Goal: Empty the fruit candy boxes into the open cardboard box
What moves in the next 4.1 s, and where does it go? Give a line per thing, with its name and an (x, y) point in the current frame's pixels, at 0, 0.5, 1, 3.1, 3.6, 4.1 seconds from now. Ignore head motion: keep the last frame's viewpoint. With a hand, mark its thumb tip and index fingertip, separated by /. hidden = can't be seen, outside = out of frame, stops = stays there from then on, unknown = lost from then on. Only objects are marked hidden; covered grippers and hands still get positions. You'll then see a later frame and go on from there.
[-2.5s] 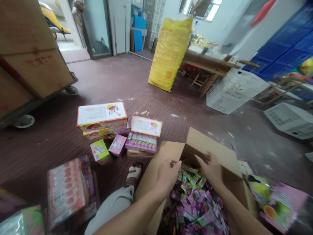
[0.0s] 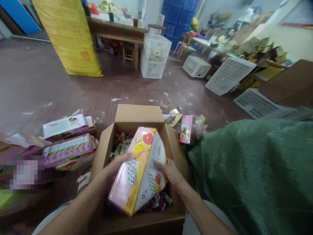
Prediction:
pink and yellow grapefruit candy box: (138, 170) (138, 171) (138, 172) (164, 133) (166, 118) (166, 118)

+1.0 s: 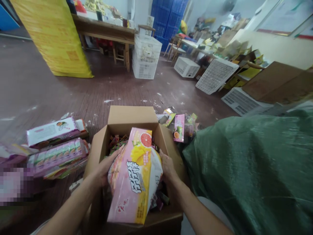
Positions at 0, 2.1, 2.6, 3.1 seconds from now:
pink and yellow grapefruit candy box: (134, 175) (159, 133) (160, 118) (160, 118)
left hand: (127, 149)/(134, 154) (96, 139)/(110, 138) (83, 144)/(97, 147) (56, 148)/(74, 153)

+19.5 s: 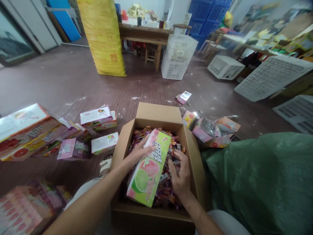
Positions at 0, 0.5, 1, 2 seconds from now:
green and pink lime candy box: (149, 167) (152, 169) (150, 168) (158, 176)
left hand: (155, 148)/(152, 137) (162, 155)/(154, 145) unknown
right hand: (167, 163)/(167, 155) (150, 182)/(149, 169) (148, 173)/(147, 167) (167, 172)/(170, 178)

